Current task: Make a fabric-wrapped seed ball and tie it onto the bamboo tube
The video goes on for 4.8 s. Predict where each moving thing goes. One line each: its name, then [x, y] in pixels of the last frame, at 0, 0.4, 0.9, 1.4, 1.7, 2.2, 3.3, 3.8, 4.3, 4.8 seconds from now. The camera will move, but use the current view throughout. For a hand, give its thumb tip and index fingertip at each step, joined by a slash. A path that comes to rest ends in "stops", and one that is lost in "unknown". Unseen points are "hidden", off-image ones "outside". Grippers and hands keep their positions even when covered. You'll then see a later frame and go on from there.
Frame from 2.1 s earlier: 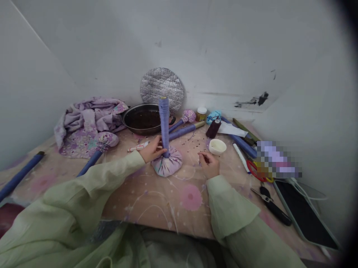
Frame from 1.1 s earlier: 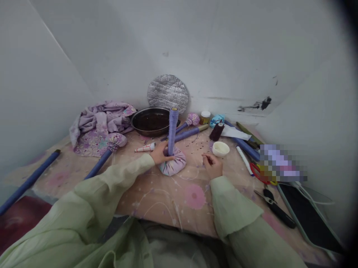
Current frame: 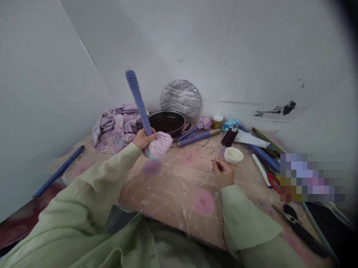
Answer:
blue-wrapped stick with large floral fabric ball: [148, 130] [127, 133] [134, 133] [134, 130] [134, 128] [86, 119] hidden [116, 128] stops
left hand: [157, 136]/[154, 135] [136, 142]/[133, 140] [140, 139]/[139, 138] unknown

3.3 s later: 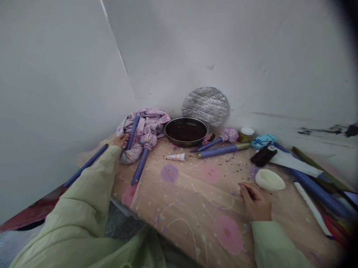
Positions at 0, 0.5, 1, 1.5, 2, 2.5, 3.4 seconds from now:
white tissue: [294, 162] [294, 162] [294, 162] [294, 162] [294, 162] [290, 158] [244, 190]
right hand: [241, 186]/[239, 186] [242, 185]/[239, 185] [244, 186]/[238, 185] [248, 184]/[241, 183] [305, 181]/[300, 182] [303, 160]/[306, 158] [240, 175]/[239, 183]

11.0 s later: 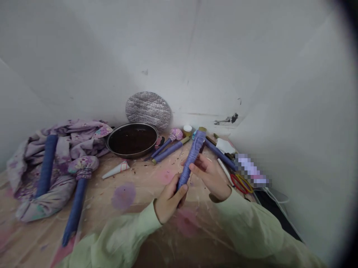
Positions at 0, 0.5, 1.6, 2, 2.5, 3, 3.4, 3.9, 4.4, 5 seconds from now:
blue-wrapped bamboo tube: [191, 162] [179, 179] [201, 196] [210, 197] [211, 202] [203, 199] [199, 197] [194, 196] [189, 201] [189, 194]
left hand: [188, 184]/[188, 181] [169, 192]/[176, 203] [194, 217]/[190, 222] [186, 217]/[184, 224] [183, 208]/[179, 203] [200, 202]/[199, 192] [197, 201]/[198, 187] [193, 201]/[193, 185] [175, 200]/[191, 195] [144, 170]/[162, 173]
right hand: [190, 164]/[189, 159] [189, 165]/[183, 161] [201, 192]/[198, 188] [214, 197]/[208, 189] [218, 206]/[215, 196] [215, 197]/[210, 195] [209, 196]/[204, 193] [205, 197]/[199, 193] [202, 199]/[198, 199] [205, 204]/[200, 191]

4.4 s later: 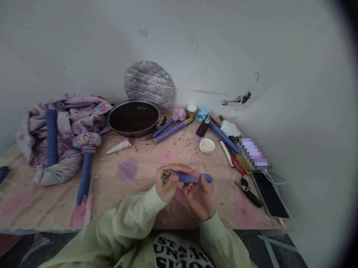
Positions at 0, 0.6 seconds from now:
left hand: [173, 176]/[190, 172] [143, 147]/[161, 151]

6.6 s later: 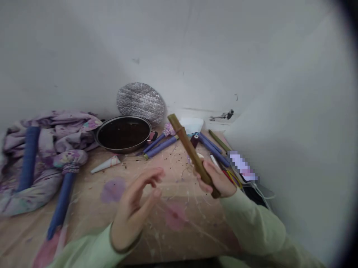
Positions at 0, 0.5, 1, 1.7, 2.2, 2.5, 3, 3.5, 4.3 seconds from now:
bare bamboo tube: [194, 156] [182, 207] [153, 181] [170, 184] [187, 165] [181, 153] [165, 149] [145, 144] [147, 142]
left hand: [159, 190]/[163, 175] [178, 219]/[187, 196] [155, 194]/[154, 178] unknown

